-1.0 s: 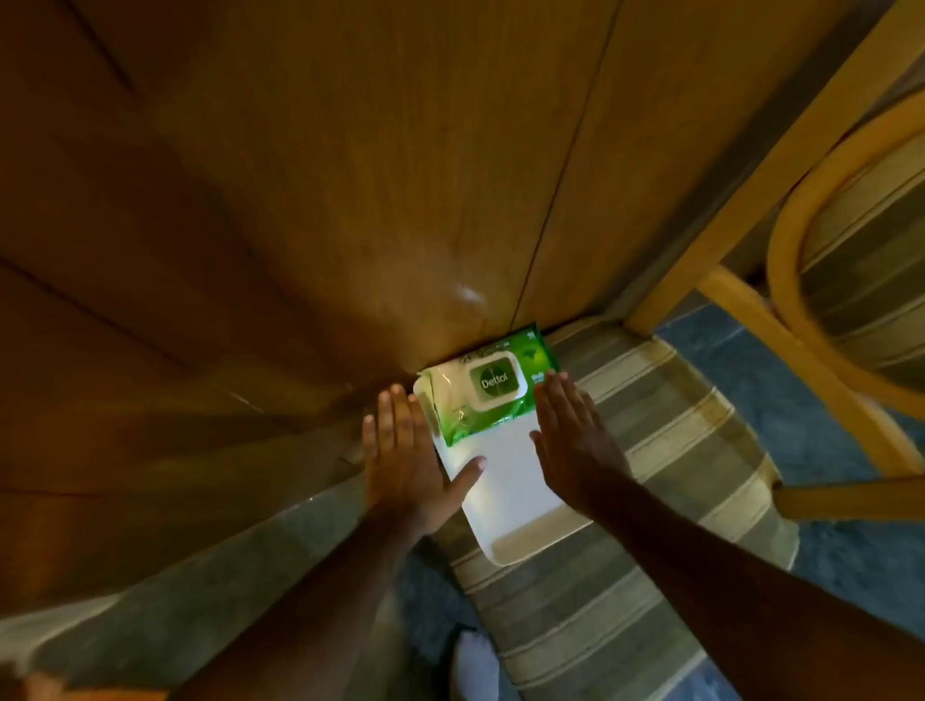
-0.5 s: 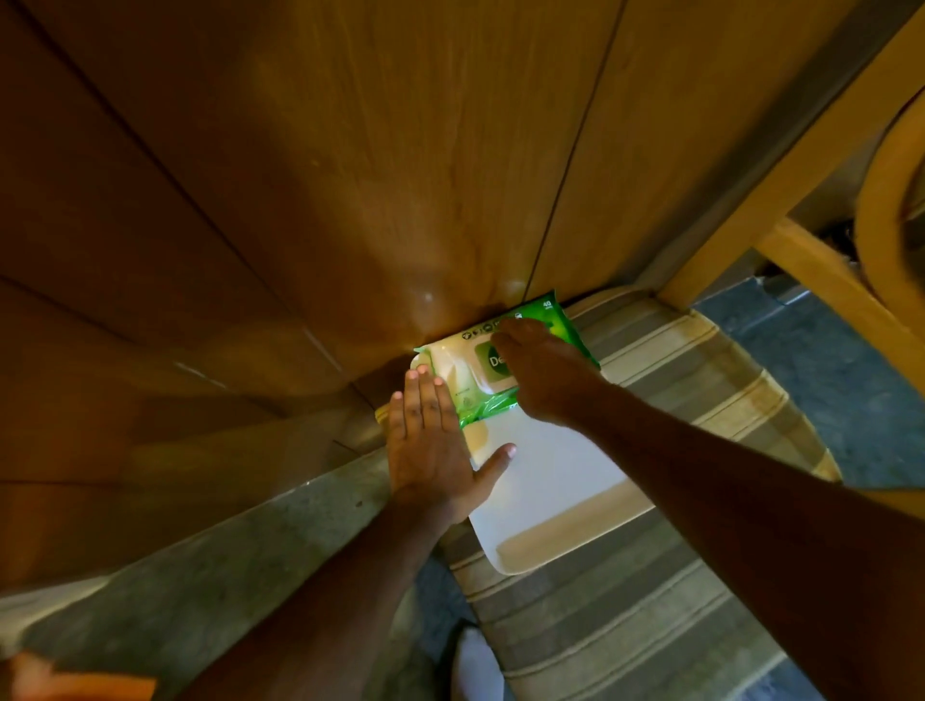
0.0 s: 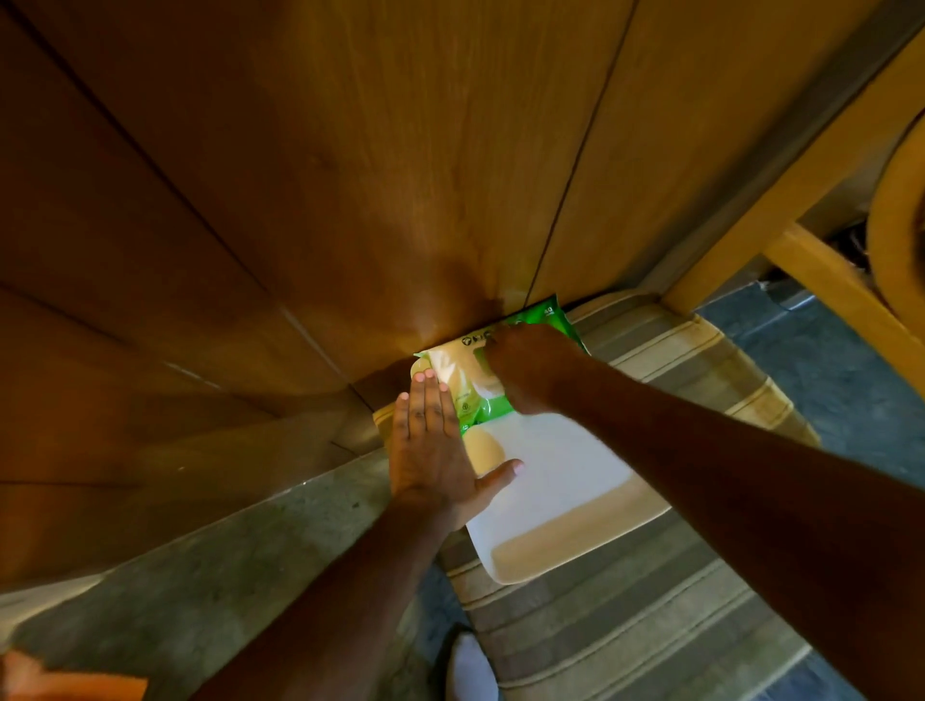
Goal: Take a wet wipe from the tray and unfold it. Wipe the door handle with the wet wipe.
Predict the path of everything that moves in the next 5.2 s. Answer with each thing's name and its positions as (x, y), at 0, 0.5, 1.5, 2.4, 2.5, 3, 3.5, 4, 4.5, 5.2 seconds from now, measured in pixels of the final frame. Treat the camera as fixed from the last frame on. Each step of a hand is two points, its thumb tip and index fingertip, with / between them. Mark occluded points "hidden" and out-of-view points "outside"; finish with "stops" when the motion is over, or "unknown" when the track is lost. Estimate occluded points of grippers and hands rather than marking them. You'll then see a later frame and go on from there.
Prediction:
flip lid of green wipes pack: (490, 361) (503, 325) hidden hidden hidden hidden hidden hidden hidden hidden

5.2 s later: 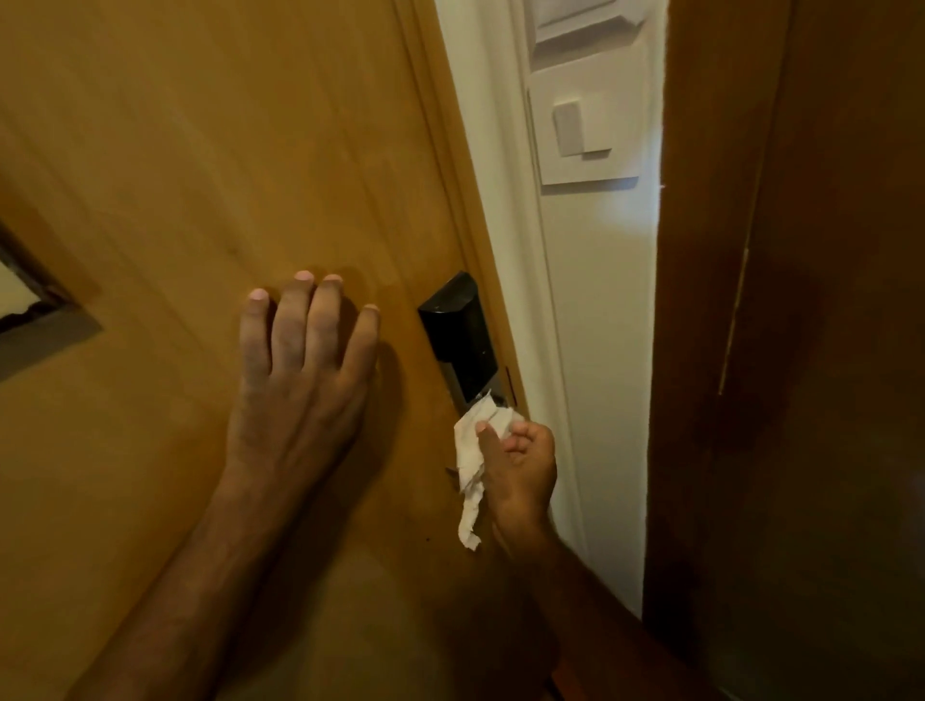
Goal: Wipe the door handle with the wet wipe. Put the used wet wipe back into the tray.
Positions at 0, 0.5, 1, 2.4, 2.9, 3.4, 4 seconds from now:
white wet wipe: (477, 451) (469, 460) (472, 453) hidden (652, 543) outside hidden
right hand: (477, 423)/(498, 421) (511, 393)/(519, 402) (497, 392)/(504, 406) unknown

